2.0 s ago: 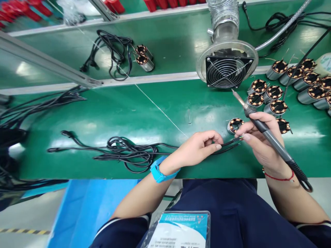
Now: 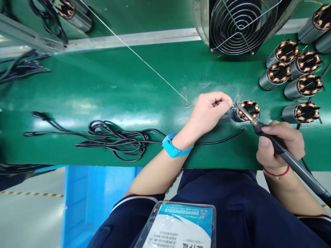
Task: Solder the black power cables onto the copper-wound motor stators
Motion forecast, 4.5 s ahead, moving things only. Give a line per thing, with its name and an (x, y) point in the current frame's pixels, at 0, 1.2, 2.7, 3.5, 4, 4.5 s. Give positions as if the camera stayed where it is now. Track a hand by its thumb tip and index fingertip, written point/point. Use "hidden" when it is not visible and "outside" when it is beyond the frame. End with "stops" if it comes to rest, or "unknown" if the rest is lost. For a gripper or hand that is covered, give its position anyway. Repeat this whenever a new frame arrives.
soldering iron: (282, 149) (278, 130) (264, 122) (287, 158) (284, 156) (276, 137)
black power cable: (122, 138) (119, 139) (112, 140) (121, 139) stops
thin silver solder wire: (139, 57) (132, 47) (142, 42) (137, 53) (138, 56) (134, 52)
left hand: (228, 104)/(231, 110) (231, 104)/(233, 109) (224, 111)/(227, 116) (225, 114)/(229, 119) stops
right hand: (258, 138)/(260, 131) (252, 122)/(269, 90) (243, 117)/(249, 92) (264, 148)/(263, 140) (262, 146)/(260, 139) (252, 131)/(276, 105)

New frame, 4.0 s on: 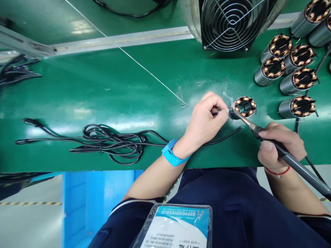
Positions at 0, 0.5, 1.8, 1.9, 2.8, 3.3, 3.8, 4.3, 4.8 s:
soldering iron: (282, 150) (273, 131) (263, 124) (263, 125) (285, 158) (279, 158) (278, 157) (275, 137) (266, 128)
black power cable: (116, 141) (116, 141) (104, 143) (105, 142) (119, 143) (122, 143) (123, 144) (121, 144) (115, 144)
thin silver solder wire: (129, 56) (124, 50) (112, 10) (110, 18) (138, 58) (149, 69) (149, 69) (144, 63) (134, 56)
right hand: (260, 142)/(257, 135) (249, 127)/(271, 99) (243, 118)/(246, 93) (243, 124)/(243, 99) (263, 150)/(263, 139) (257, 148)/(257, 141) (256, 149)/(257, 141) (253, 131)/(266, 105) (245, 123)/(246, 101)

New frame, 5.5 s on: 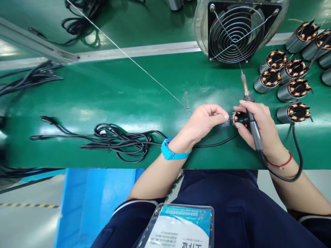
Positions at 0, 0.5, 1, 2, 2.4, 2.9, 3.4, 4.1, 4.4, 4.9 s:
soldering iron: (253, 123) (254, 123) (255, 124) (264, 111) (282, 128) (271, 126) (277, 128) (283, 121) (279, 137) (276, 136)
copper-wound motor stator: (239, 118) (241, 119) (241, 118) (206, 88) stops
copper-wound motor stator: (268, 81) (268, 81) (268, 81) (252, 101) (246, 110) (246, 110) (246, 110) (240, 108) stops
thin silver solder wire: (132, 60) (139, 56) (138, 57) (101, 52) (119, 49) (146, 39) (123, 41) (136, 54) (141, 60) (146, 64)
left hand: (231, 117)/(227, 119) (233, 115)/(232, 119) (234, 119)/(233, 129) (231, 142)/(230, 139) (230, 132)/(226, 133) (233, 118)/(234, 111) (240, 122)/(237, 128) (221, 107)/(223, 110) stops
right hand: (236, 123)/(238, 102) (236, 122)/(236, 106) (241, 116)/(240, 103) (253, 108)/(251, 94) (251, 122)/(264, 98) (239, 125)/(249, 99) (246, 123)/(260, 101) (264, 112)/(270, 93) (260, 130)/(255, 124) (258, 130)/(252, 125)

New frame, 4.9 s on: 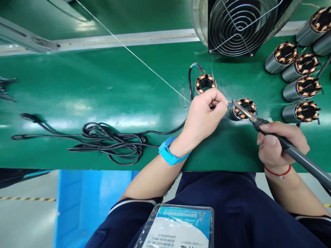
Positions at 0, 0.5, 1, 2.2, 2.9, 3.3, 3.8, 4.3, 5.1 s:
soldering iron: (284, 144) (282, 145) (276, 130) (260, 116) (285, 126) (284, 153) (284, 155) (282, 154) (265, 126)
black power cable: (110, 147) (110, 146) (108, 146) (96, 150) (101, 148) (108, 147) (111, 147) (111, 147) (109, 149)
thin silver solder wire: (136, 56) (134, 56) (134, 54) (125, 44) (131, 43) (135, 51) (141, 54) (139, 53) (133, 46)
left hand: (221, 104)/(222, 110) (221, 104)/(222, 110) (223, 103)/(224, 110) (226, 105)/(227, 107) (224, 110)/(227, 116) stops
right hand: (264, 136)/(257, 130) (262, 137)/(258, 129) (253, 122)/(265, 94) (235, 111)/(247, 85) (261, 113)/(275, 86) (261, 145)/(263, 139) (260, 145)/(262, 141) (263, 144)/(261, 140) (244, 117)/(251, 93)

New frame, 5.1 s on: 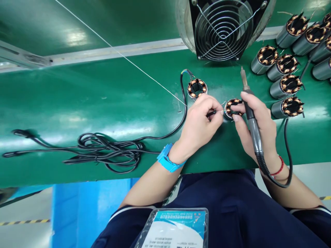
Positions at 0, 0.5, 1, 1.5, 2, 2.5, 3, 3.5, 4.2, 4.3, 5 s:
soldering iron: (252, 123) (269, 142) (266, 136) (264, 130) (250, 121) (244, 121) (245, 116) (246, 120) (283, 151) (283, 155) (280, 155)
black power cable: (105, 156) (101, 158) (105, 158) (104, 158) (100, 158) (132, 154) (215, 117) (100, 159) (115, 160) stops
thin silver solder wire: (124, 57) (125, 60) (128, 64) (126, 60) (118, 55) (150, 59) (172, 74) (105, 42) (124, 69) (127, 71) (131, 73)
left hand: (216, 112)/(221, 116) (216, 112)/(220, 117) (216, 112)/(219, 117) (216, 111)/(219, 117) (216, 112)/(220, 117) (221, 111)/(227, 114) (223, 116)/(235, 113) (215, 115)/(221, 118) (221, 117)/(225, 120) stops
right hand: (234, 116)/(236, 93) (251, 134)/(254, 116) unknown

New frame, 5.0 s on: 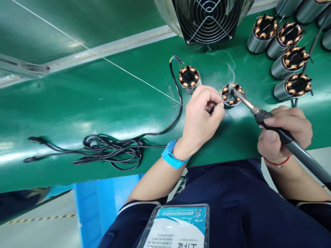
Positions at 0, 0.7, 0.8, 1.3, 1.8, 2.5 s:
soldering iron: (284, 137) (254, 117) (259, 112) (227, 102) (228, 103) (243, 101)
black power cable: (109, 156) (98, 158) (101, 154) (212, 99) (216, 104) (81, 156)
thin silver solder wire: (102, 57) (79, 47) (86, 44) (163, 89) stops
left hand: (217, 104)/(221, 107) (217, 103)/(220, 108) (217, 104)/(220, 105) (213, 97)/(214, 107) (220, 103)/(218, 105) (224, 102)/(220, 112)
right hand: (262, 129)/(259, 122) (238, 116)/(241, 91) (239, 111)/(238, 87) (220, 104)/(210, 85) (222, 107)/(212, 88) (227, 101)/(224, 83)

